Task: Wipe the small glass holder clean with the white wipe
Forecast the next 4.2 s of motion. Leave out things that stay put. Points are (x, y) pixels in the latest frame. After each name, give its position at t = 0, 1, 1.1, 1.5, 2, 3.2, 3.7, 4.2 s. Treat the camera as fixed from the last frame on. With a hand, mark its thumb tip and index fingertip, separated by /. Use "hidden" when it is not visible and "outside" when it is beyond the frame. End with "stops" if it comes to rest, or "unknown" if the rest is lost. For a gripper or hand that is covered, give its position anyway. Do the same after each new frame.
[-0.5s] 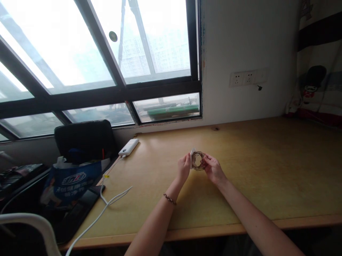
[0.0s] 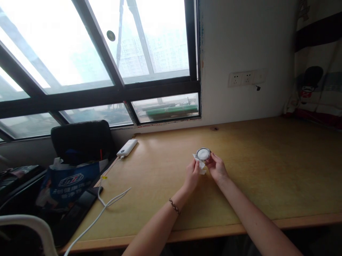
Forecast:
small glass holder: (204, 156) hidden hidden hidden (202, 156) (201, 154) (216, 146) (243, 136)
white wipe: (200, 165) (202, 161) (203, 160) (197, 157) (199, 171) (196, 166) stops
left hand: (199, 161)/(203, 161) (224, 184)/(214, 162) (224, 183)/(214, 162) (210, 171)/(206, 156) (193, 156)/(202, 160) (194, 159)/(195, 159) (195, 160)/(195, 159) (196, 161)/(196, 161)

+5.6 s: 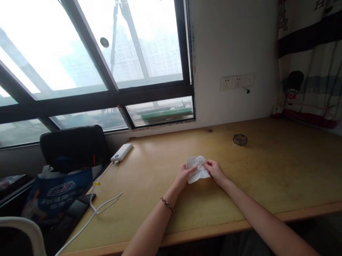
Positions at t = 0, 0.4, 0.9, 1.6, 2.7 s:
white wipe: (197, 169) (199, 163) (200, 165) (203, 163) (203, 166)
left hand: (197, 168)/(197, 164) (192, 163)/(195, 164) (190, 168)/(192, 167) (192, 168)/(196, 162) (202, 170)/(198, 158)
right hand: (202, 164)/(201, 165) (208, 160)/(207, 160) (211, 159)/(211, 161) (213, 159)/(215, 156) (207, 160)/(206, 161)

